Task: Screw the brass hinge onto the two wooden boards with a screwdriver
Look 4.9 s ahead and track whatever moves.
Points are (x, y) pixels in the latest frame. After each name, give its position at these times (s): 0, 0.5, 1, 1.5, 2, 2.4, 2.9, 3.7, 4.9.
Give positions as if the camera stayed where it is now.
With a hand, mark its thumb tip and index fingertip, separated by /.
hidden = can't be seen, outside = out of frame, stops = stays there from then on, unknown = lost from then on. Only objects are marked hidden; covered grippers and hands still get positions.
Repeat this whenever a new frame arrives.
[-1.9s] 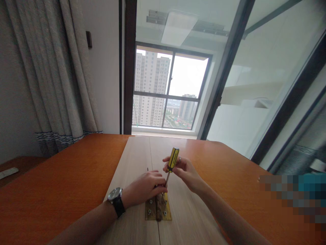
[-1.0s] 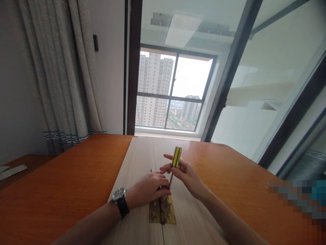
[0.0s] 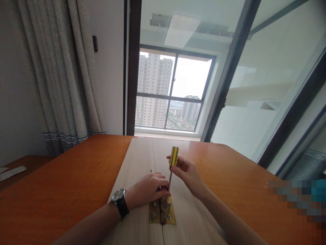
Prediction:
right hand: (169, 169)/(167, 159) (170, 169)/(166, 158) (171, 172)/(165, 164) (169, 175)/(167, 160) (174, 167)/(167, 163) (170, 168)/(168, 156) (172, 170)/(177, 148) (171, 173)/(179, 149) (170, 170)/(171, 152)

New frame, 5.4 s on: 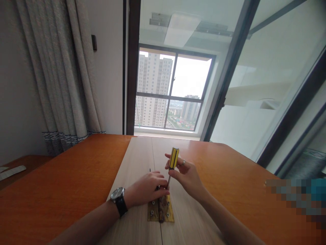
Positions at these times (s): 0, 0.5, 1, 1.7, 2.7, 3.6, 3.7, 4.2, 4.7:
yellow and black screwdriver: (173, 164) (170, 163) (175, 163) (175, 163) (175, 162) (176, 162) (176, 162) (180, 164) (177, 163)
right hand: (167, 170)/(165, 161) (170, 168)/(164, 157) (174, 167)/(168, 161) (173, 167)/(170, 166) (172, 162)/(170, 151) (174, 163)/(180, 145) (172, 164)/(180, 145) (179, 163)/(177, 146) (174, 164)/(176, 148)

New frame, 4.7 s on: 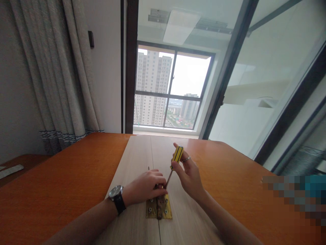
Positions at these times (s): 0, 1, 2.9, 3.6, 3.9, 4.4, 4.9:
right hand: (173, 162)/(174, 146) (175, 162)/(180, 144) (175, 163)/(181, 145) (170, 162)/(178, 141) (169, 163)/(178, 140) (169, 162)/(177, 141) (173, 160)/(175, 142)

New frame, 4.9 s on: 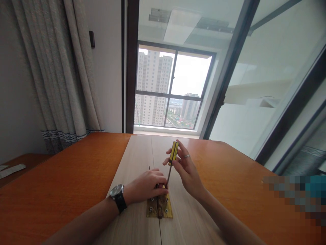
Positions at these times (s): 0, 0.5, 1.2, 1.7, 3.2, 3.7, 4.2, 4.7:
right hand: (174, 159)/(176, 142) (170, 161)/(175, 145) (173, 161)/(172, 147) (171, 163)/(170, 148) (171, 163)/(176, 145) (170, 164)/(172, 153) (170, 164)/(177, 142) (173, 163)/(182, 141)

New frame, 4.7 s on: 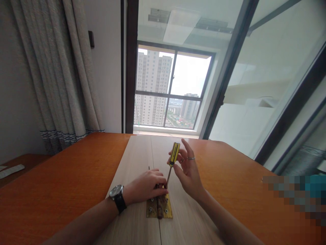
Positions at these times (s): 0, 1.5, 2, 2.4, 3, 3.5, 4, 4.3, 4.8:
right hand: (173, 164)/(182, 141) (172, 164)/(178, 143) (173, 167)/(173, 146) (170, 167)/(171, 149) (170, 167)/(167, 153) (170, 166)/(175, 146) (175, 164)/(181, 143) (173, 166)/(173, 147) (171, 165)/(171, 150)

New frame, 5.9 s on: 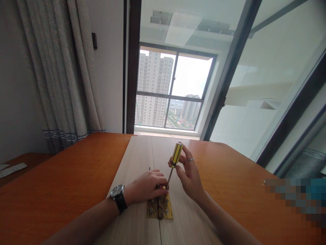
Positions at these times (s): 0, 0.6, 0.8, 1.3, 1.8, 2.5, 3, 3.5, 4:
yellow and black screwdriver: (175, 160) (176, 160) (177, 161) (176, 160) (175, 159) (185, 152) (182, 154) (176, 163) (175, 165)
small metal screw: hidden hidden hidden hidden hidden (156, 166) (150, 170) stops
left hand: (169, 195)/(162, 193) (168, 194)/(163, 193) (168, 194)/(163, 194) (168, 194)/(164, 193) (168, 192)/(164, 192) (155, 167)/(156, 169) (148, 167)/(149, 169) stops
right hand: (176, 165)/(180, 145) (173, 166)/(175, 147) (173, 166)/(175, 148) (175, 164)/(178, 144) (171, 163)/(170, 155) (182, 152)/(186, 141) (178, 154)/(181, 143) (172, 165)/(171, 153) (171, 168)/(169, 155)

